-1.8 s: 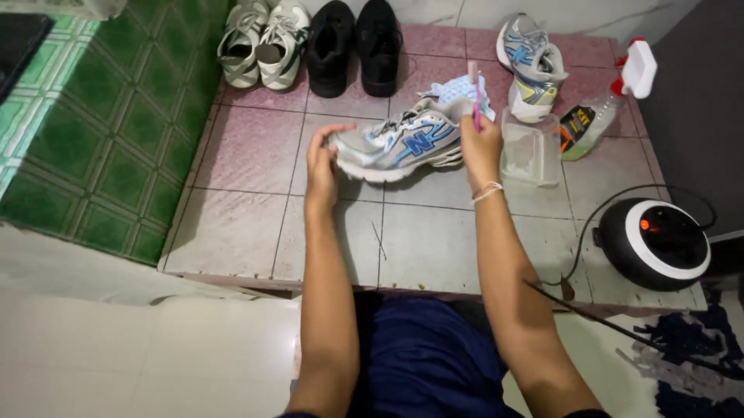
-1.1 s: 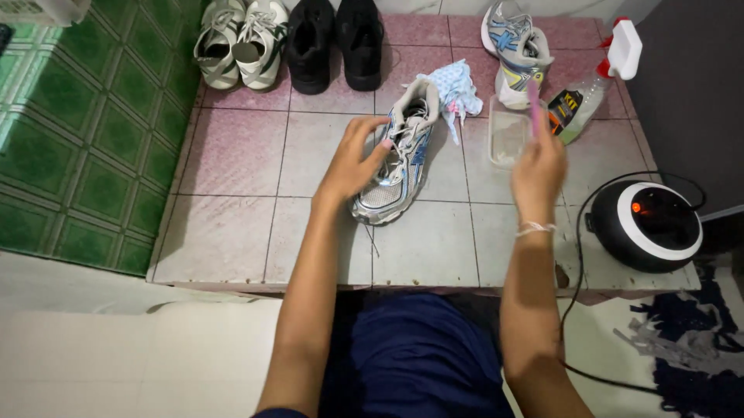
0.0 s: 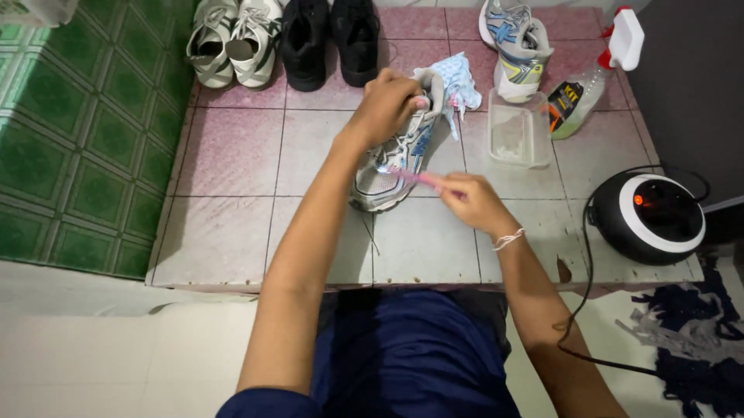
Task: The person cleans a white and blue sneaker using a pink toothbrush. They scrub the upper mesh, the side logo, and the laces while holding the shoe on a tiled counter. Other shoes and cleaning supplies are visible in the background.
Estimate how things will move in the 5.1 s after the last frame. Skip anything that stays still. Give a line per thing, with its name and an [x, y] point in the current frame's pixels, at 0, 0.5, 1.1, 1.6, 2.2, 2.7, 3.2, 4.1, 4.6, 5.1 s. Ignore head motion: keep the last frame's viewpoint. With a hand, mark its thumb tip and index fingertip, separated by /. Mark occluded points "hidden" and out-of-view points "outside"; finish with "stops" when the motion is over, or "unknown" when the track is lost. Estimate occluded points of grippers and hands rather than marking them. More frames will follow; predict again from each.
pink toothbrush: [423, 179] [432, 184] [431, 184] [433, 170] [432, 167] [427, 178] [427, 179] [422, 186] [426, 181] [431, 178]
left hand: [423, 99]/[412, 106] [393, 150]/[378, 114] [370, 166]/[379, 120] [380, 157]/[378, 119] [391, 153]/[375, 114] [388, 151]/[372, 117] stops
right hand: [441, 190]/[423, 172] [443, 194]/[428, 191] [444, 192]/[430, 185] [446, 180]/[432, 164] [444, 178]/[432, 162] [441, 186]/[426, 175] [440, 189]/[426, 177] [432, 194]/[420, 184] [433, 189]/[423, 178] [438, 184]/[428, 172]

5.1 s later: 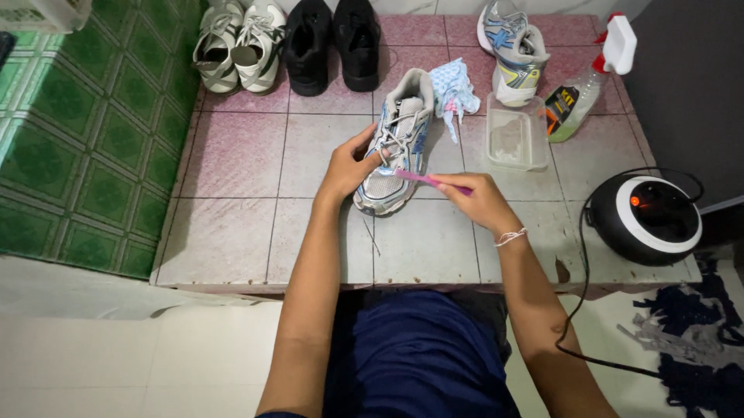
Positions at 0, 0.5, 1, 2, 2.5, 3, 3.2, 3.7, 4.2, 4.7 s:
left hand: [390, 151]/[376, 122] [388, 151]/[375, 122] [390, 151]/[376, 122] [388, 151]/[376, 121] [390, 152]/[376, 122] [389, 151]/[376, 120] [389, 151]/[376, 121] [388, 152]/[379, 124] [385, 159]/[382, 130] [385, 168]/[378, 128]

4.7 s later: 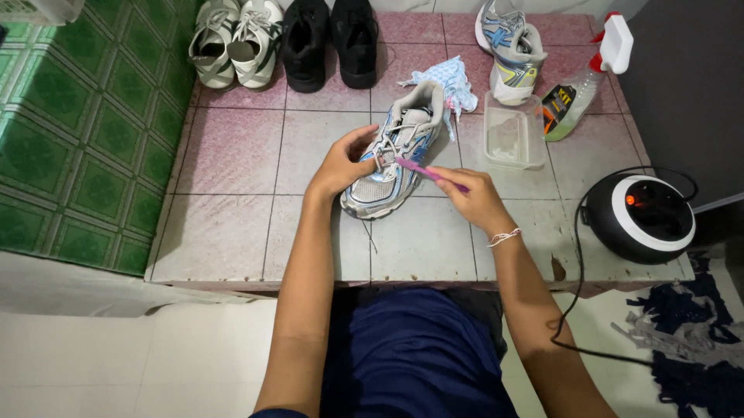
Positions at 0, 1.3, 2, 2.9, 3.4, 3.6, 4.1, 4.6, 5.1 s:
pink toothbrush: [431, 174] [430, 175] [435, 172] [434, 178] [433, 181] [434, 179] [430, 193] stops
left hand: [384, 166]/[377, 125] [384, 158]/[379, 127] [375, 160]/[382, 126] stops
right hand: [435, 181]/[426, 169] [436, 186]/[430, 175] [441, 181]/[434, 172] [440, 187]/[433, 177] [440, 189]/[432, 180] [441, 187]/[433, 178] [437, 199]/[428, 188] [433, 195]/[422, 186] [432, 193]/[422, 185]

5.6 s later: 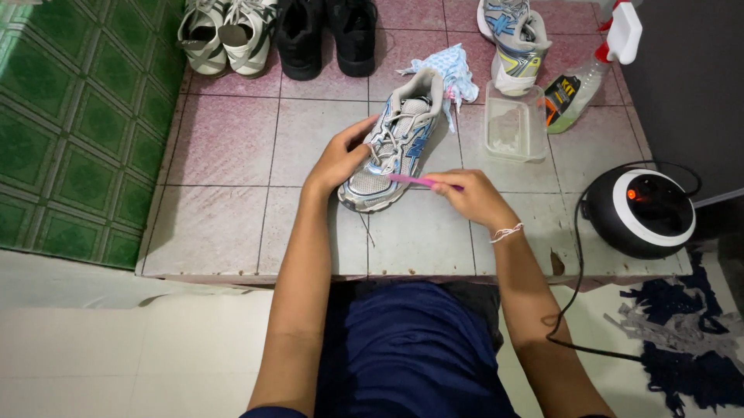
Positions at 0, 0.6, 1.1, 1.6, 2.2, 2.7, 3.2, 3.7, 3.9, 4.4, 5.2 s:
pink toothbrush: [425, 182] [430, 162] [426, 165] [449, 146] [520, 124] [435, 143] [441, 138] [444, 141] [441, 150] [439, 176] [443, 165]
right hand: [431, 187]/[423, 178] [437, 169]/[430, 156] [439, 173]/[428, 163] [462, 164]/[451, 142] [526, 163]/[522, 133] [456, 156]/[438, 143] [459, 152]/[444, 138] [462, 154]/[447, 140] [455, 160]/[441, 147] [449, 180]/[436, 173] [456, 172]/[440, 161]

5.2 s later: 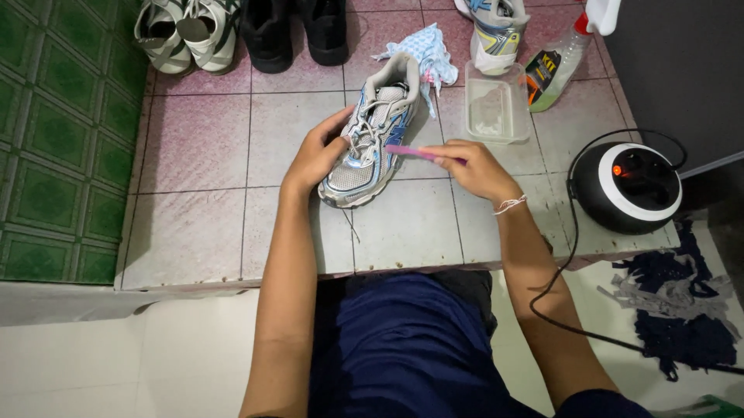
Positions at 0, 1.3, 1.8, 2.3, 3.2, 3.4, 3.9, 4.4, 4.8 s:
pink toothbrush: [423, 154] [418, 168] [412, 176] [416, 150] [412, 167] [416, 152] [425, 141] stops
left hand: [349, 141]/[356, 107] [348, 140]/[353, 106] [348, 140]/[353, 106] [349, 139]/[353, 106] [361, 146]/[351, 106] [363, 155]/[352, 105] [363, 158]/[352, 108] [363, 152]/[353, 107] [363, 149]/[354, 107]
right hand: [436, 161]/[420, 150] [427, 170]/[412, 162] [423, 169]/[414, 170] [426, 157]/[411, 145] [420, 172]/[408, 164] [424, 159]/[413, 149] [435, 151]/[423, 138] stops

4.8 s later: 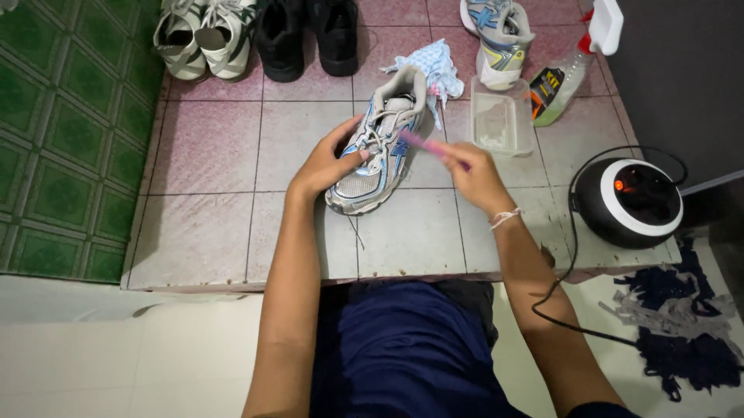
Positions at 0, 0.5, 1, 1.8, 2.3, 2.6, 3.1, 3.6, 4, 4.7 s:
pink toothbrush: [432, 149] [432, 150] [428, 150] [422, 180] [421, 182] [425, 177] [421, 181] [421, 173] [421, 179] [425, 171]
right hand: [441, 161]/[432, 150] [441, 162]/[432, 148] [440, 159]/[429, 145] [432, 184]/[418, 175] [429, 185]/[415, 177] [434, 180]/[420, 171] [429, 183]/[415, 175] [431, 176]/[419, 170] [429, 182]/[415, 174] [436, 174]/[421, 164]

